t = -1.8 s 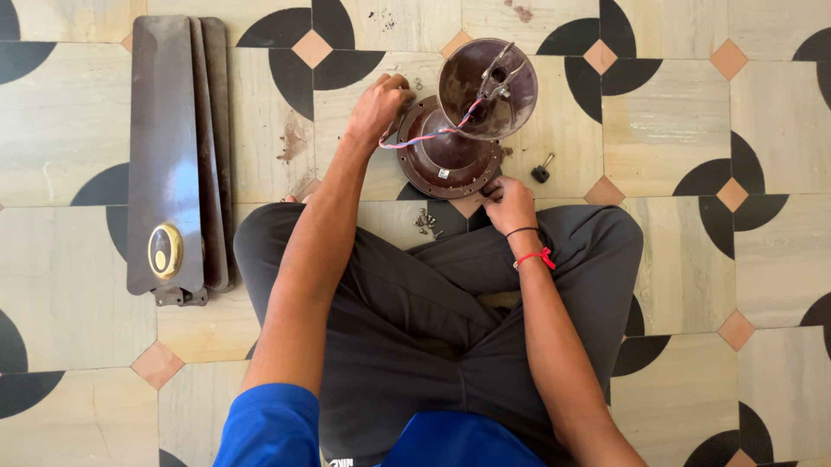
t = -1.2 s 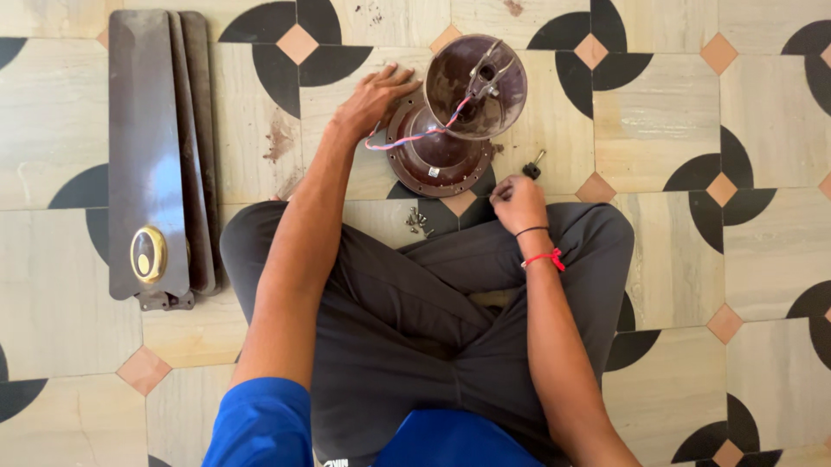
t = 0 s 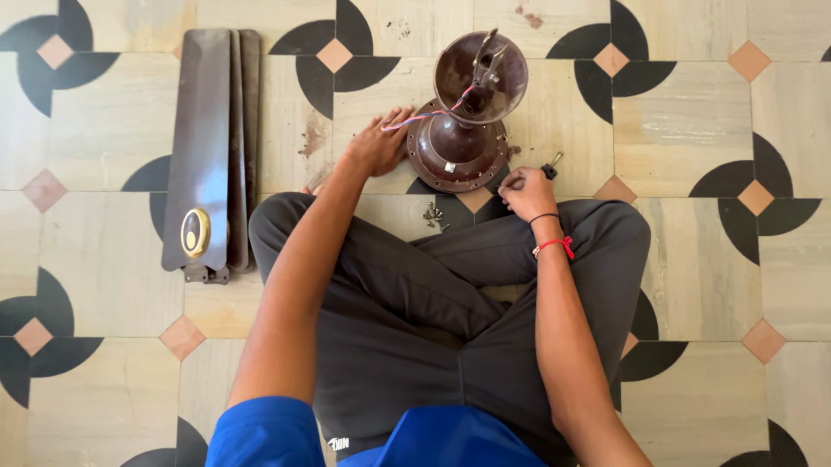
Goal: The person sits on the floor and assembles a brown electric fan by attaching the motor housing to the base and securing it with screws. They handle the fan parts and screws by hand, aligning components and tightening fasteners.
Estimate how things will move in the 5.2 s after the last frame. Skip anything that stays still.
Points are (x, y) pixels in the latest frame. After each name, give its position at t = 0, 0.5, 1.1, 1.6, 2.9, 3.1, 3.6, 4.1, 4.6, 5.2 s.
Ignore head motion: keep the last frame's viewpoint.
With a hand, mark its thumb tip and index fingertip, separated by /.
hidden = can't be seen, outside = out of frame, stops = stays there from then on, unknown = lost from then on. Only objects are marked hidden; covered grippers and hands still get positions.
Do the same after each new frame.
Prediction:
left hand: (409, 152)/(411, 114) (400, 207)/(393, 153) (364, 153)/(370, 139) (371, 150)/(370, 143) (381, 160)/(377, 145) (383, 160)/(375, 143) (380, 154)/(375, 142) (379, 150)/(375, 141) (382, 152)/(375, 138) (391, 122)/(381, 131)
right hand: (502, 189)/(504, 187) (540, 163)/(541, 160) (556, 162)/(551, 154) (552, 156)/(552, 154) (550, 149)/(557, 148) (551, 149)/(558, 146) (551, 146)/(559, 145) (555, 147)/(562, 145) (554, 145)/(562, 145) (554, 135)/(560, 136)

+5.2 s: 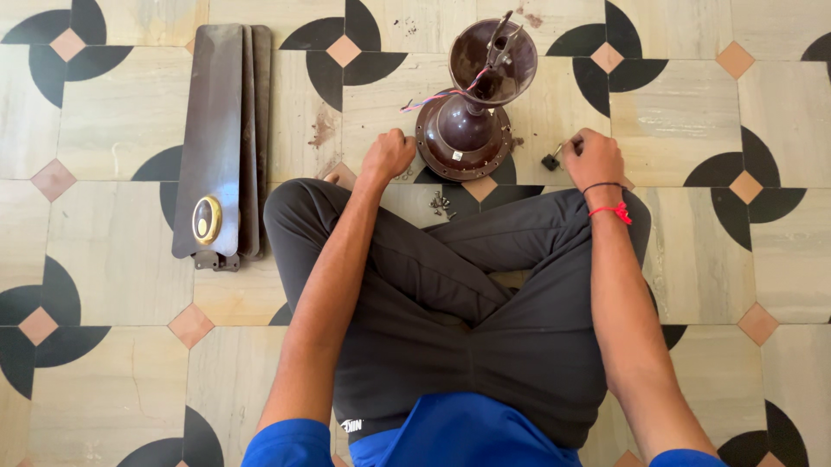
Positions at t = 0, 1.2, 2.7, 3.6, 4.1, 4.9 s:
left hand: (409, 133)/(399, 142) (422, 141)/(418, 136) (437, 158)/(428, 156) (472, 168)/(470, 170) (459, 174)/(446, 172) (463, 180)/(446, 179)
right hand: (567, 143)/(572, 145) (486, 176)/(504, 153) (480, 186)/(511, 141) (478, 177)/(479, 165) (481, 182)/(483, 171) (482, 183)/(486, 171)

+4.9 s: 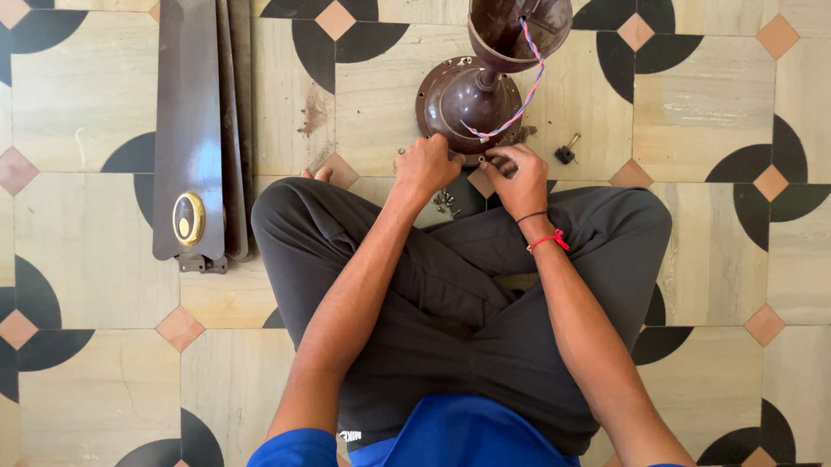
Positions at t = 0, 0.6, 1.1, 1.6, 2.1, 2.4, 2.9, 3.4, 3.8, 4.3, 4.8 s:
brown fan motor housing with downrod and canopy: (483, 84) (484, 85) (495, 78) (498, 80) (497, 85) (497, 88) (494, 89) (496, 88) stops
left hand: (462, 160)/(443, 157) (461, 159)/(442, 155) (459, 157)/(442, 148) (455, 151)/(437, 146) (444, 126)/(431, 124) (451, 127)/(429, 111) (457, 129)/(425, 94) (460, 130)/(430, 96) (465, 141)/(437, 105) stops
right hand: (484, 167)/(489, 153) (477, 181)/(480, 173) (458, 219)/(464, 211) (468, 219)/(474, 210) (510, 166)/(509, 156) (504, 162)/(504, 148) (495, 168)/(494, 155) stops

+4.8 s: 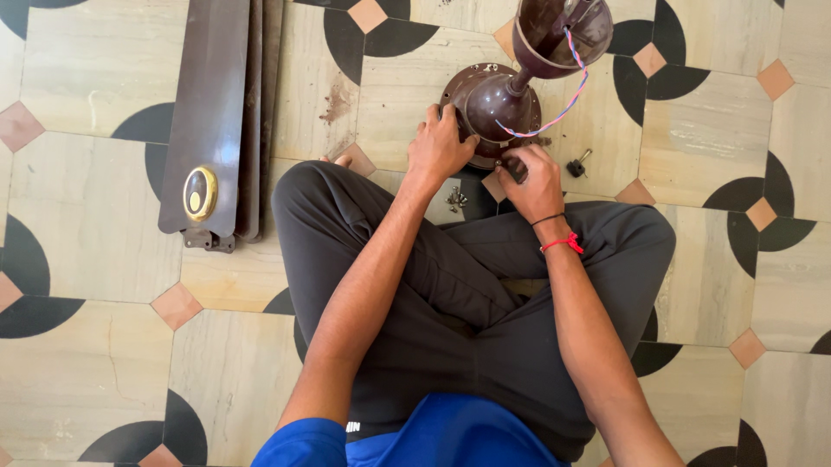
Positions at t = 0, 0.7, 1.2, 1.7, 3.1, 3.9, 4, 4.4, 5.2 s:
left hand: (475, 142)/(449, 109) (475, 141)/(449, 108) (470, 140)/(445, 108) (470, 138)/(446, 106) (447, 121)/(432, 127) (442, 113)/(433, 120) stops
right hand: (501, 168)/(504, 157) (498, 164)/(499, 157) (497, 165)/(499, 156) (494, 166)/(497, 157) (523, 156)/(524, 140) (531, 157)/(525, 143) (530, 157)/(526, 144) (529, 158)/(524, 148) (515, 150)/(528, 151)

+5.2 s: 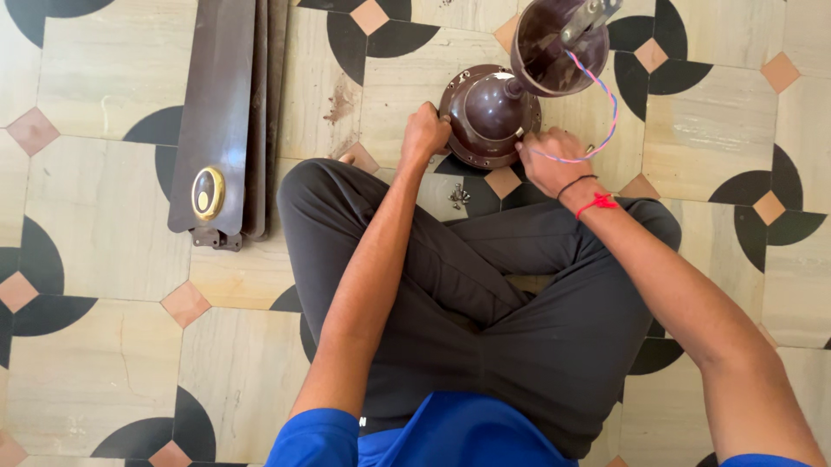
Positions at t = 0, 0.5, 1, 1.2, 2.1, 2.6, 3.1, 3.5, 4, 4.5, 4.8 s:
right hand: (521, 147)/(534, 148) (536, 152)/(529, 138) (534, 148)/(538, 144) (527, 152)/(531, 140) (525, 151)/(531, 142) (528, 152)/(534, 145) (522, 150)/(529, 148) (526, 150)/(526, 138) (524, 150)/(530, 147) (535, 154)/(532, 142) (543, 153)/(538, 147)

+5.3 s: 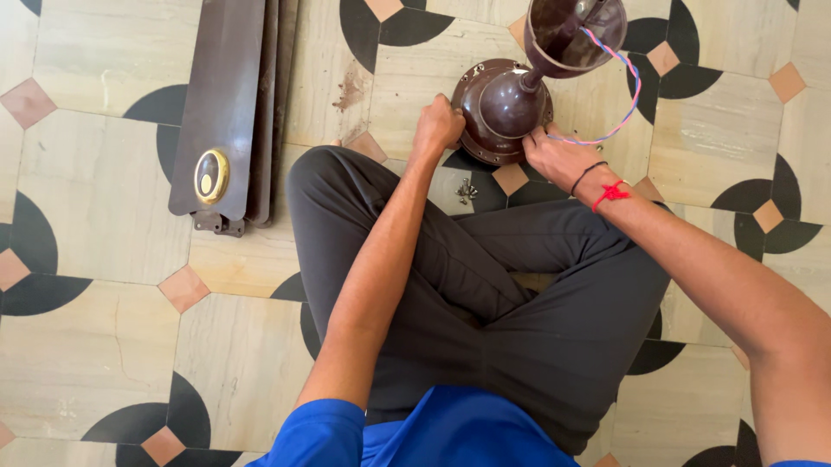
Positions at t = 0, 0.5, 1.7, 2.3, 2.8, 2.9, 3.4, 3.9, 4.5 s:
right hand: (542, 152)/(538, 142) (541, 155)/(536, 145) (544, 136)/(552, 143) (535, 150)/(537, 143) (529, 148)/(542, 145) (528, 148)/(542, 146) (530, 143)/(536, 138) (531, 142)/(538, 144) (531, 134)/(537, 139)

